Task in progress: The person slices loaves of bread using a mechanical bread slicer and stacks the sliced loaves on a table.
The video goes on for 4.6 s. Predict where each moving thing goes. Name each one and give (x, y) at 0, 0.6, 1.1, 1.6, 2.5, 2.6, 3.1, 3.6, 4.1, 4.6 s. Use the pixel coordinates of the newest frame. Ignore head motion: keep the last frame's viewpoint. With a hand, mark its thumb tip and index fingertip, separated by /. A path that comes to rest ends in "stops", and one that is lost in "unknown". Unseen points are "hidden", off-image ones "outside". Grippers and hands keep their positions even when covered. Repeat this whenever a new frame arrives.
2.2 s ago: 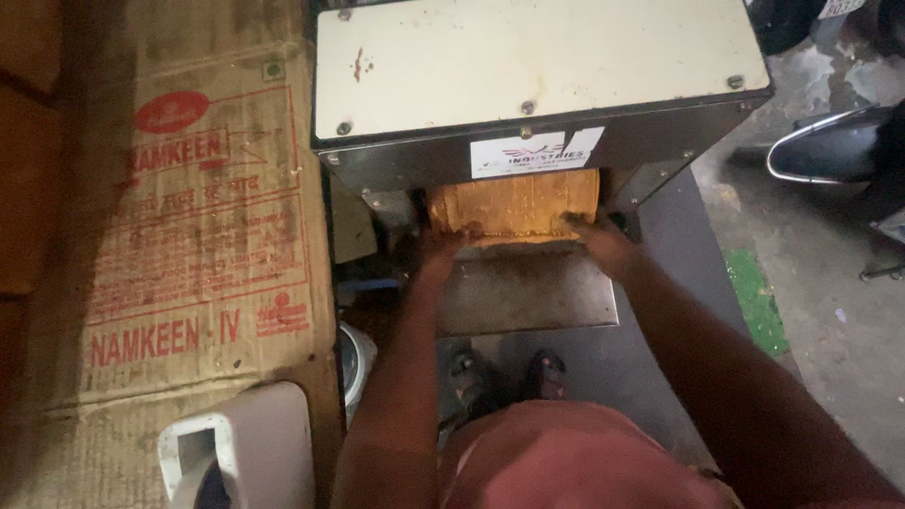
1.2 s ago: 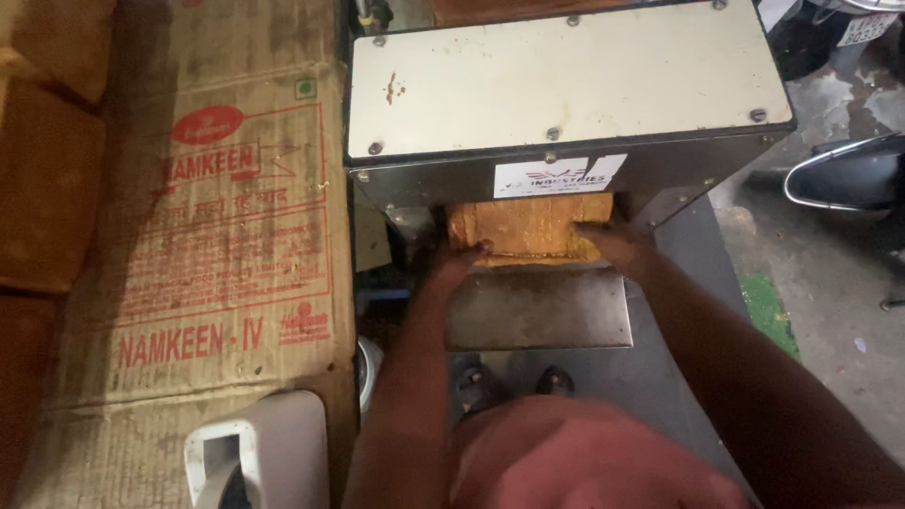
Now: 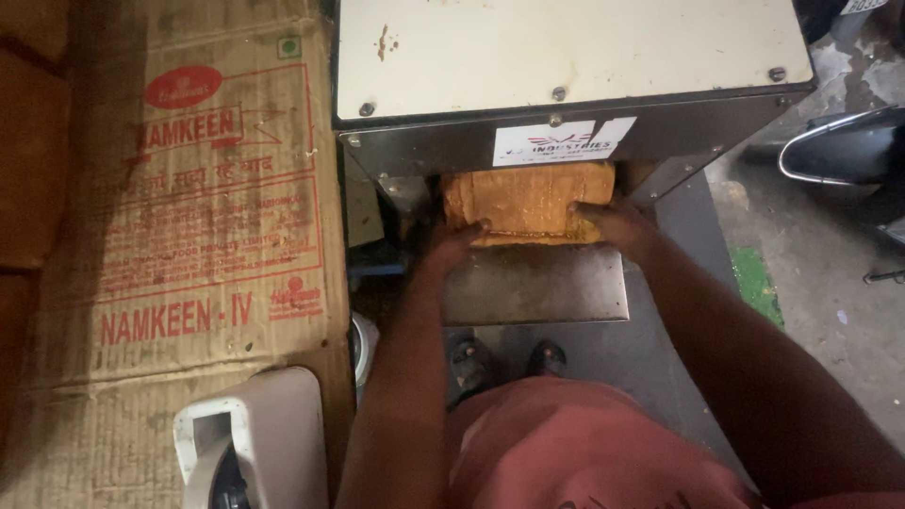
ridged golden bread loaf: (529, 205) (532, 221) (559, 236) (489, 189) outside (10, 140) outside outside outside outside
left hand: (490, 222)/(468, 218) (487, 242)/(451, 223) (426, 252)/(427, 229) (296, 324)/(350, 239) (165, 224)/(151, 232) (190, 213)/(172, 222) (109, 58)/(109, 82) outside outside outside
right hand: (574, 206)/(575, 207) (578, 218)/(570, 210) (693, 298)/(692, 224) (725, 317)/(719, 104) (37, 149)/outside (61, 152)/outside outside (191, 22)/outside (186, 26)/outside (205, 35)/(205, 10)

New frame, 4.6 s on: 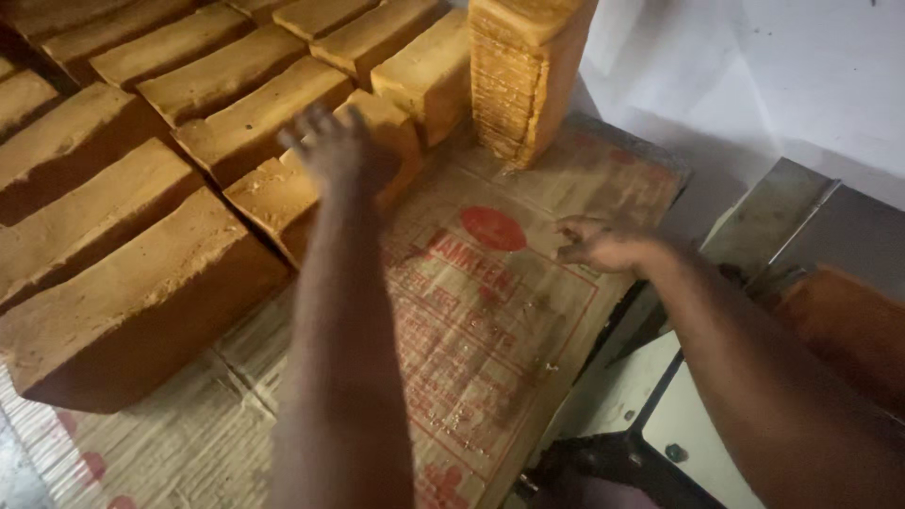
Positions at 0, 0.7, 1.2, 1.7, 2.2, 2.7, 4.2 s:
golden brown bread loaf: (325, 177) (319, 105) outside outside outside outside outside
left hand: (406, 159)/(355, 104) (295, 101)/(222, 3) unknown
right hand: (552, 257)/(558, 226) (528, 272)/(532, 242) outside outside outside outside outside

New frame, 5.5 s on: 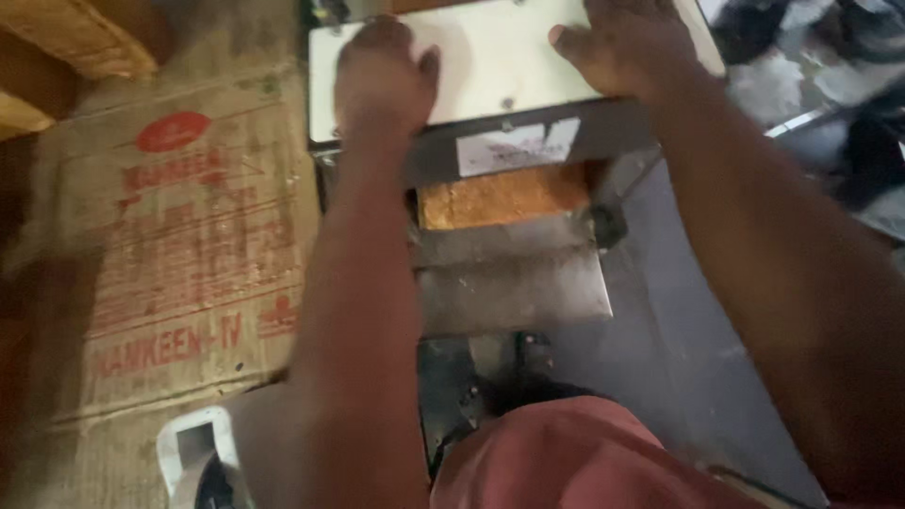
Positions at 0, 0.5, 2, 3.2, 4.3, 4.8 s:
left hand: (436, 47)/(406, 38) (447, 74)/(403, 46) (454, 227)/(437, 215) (458, 235)/(438, 222) (457, 225)/(440, 221) (468, 220)/(445, 208)

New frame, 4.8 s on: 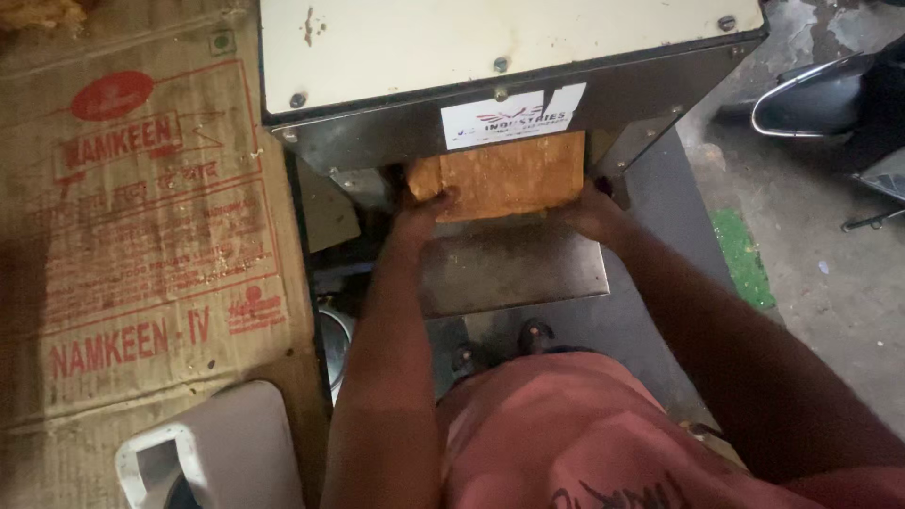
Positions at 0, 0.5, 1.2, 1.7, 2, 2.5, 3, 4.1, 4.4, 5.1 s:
speckled golden bread loaf: (498, 178) (497, 175) (499, 178) (498, 179) (498, 182) (499, 187) (508, 211) (91, 190) outside outside
left hand: (456, 187)/(432, 173) (456, 192)/(425, 180) (450, 191)/(439, 182) (449, 190)/(455, 185) (451, 184)/(446, 173) (455, 197)/(457, 191) (467, 219)/(444, 214) (158, 351)/(197, 264) (29, 336)/(45, 255) outside
right hand: (546, 216)/(552, 182) (549, 200)/(563, 178) (549, 189)/(557, 176) (547, 196)/(553, 184) (546, 204)/(549, 184) (549, 204)/(548, 188) (558, 226)/(559, 197) (166, 300)/outside outside outside

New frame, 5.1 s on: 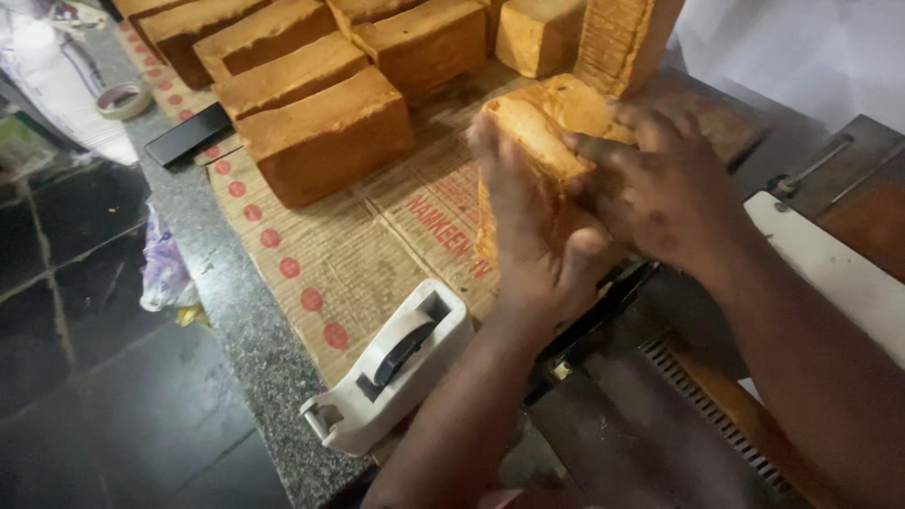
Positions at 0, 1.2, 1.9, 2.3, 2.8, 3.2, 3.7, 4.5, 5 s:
ridged golden bread loaf: (626, 42) (626, 42) (626, 42) (626, 42) (626, 42) outside outside outside outside
speckled golden bread loaf: (549, 163) (646, 101) (727, 16) (729, 14) (733, 15) (720, 15) (703, 21) (721, 14) (726, 12)
pale-topped creased bread loaf: (537, 34) (537, 34) (537, 34) (537, 34) (537, 34) (537, 34) (537, 34) outside outside
left hand: (579, 231)/(504, 164) (669, 225)/(606, 183) (722, 143)/(695, 108) (725, 140)/(709, 94) (672, 46)/(633, 19) outside outside (571, 13)/outside outside
right hand: (569, 198)/(574, 138) (675, 91)/(701, 45) outside (795, 9)/(795, 12) (812, 28)/(736, 40) (787, 6)/(713, 26) outside/(717, 29) outside/(733, 21) outside/(727, 17)

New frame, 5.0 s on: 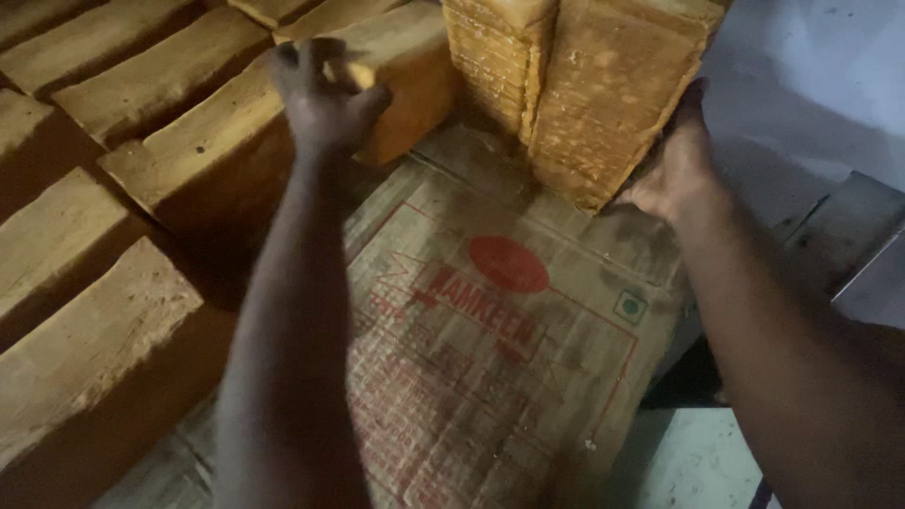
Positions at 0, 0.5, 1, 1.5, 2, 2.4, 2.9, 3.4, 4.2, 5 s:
speckled golden bread loaf: (622, 96) (600, 90) (609, 81) stops
pale-topped creased bread loaf: (389, 78) (328, 261) (346, 290) hidden hidden outside outside outside outside outside
left hand: (381, 97)/(341, 54) (326, 344)/(263, 284) (388, 265)/(321, 179) unknown
right hand: (708, 76)/(623, 95) (692, 80)/(633, 104) (629, 217)/(624, 199) outside unknown

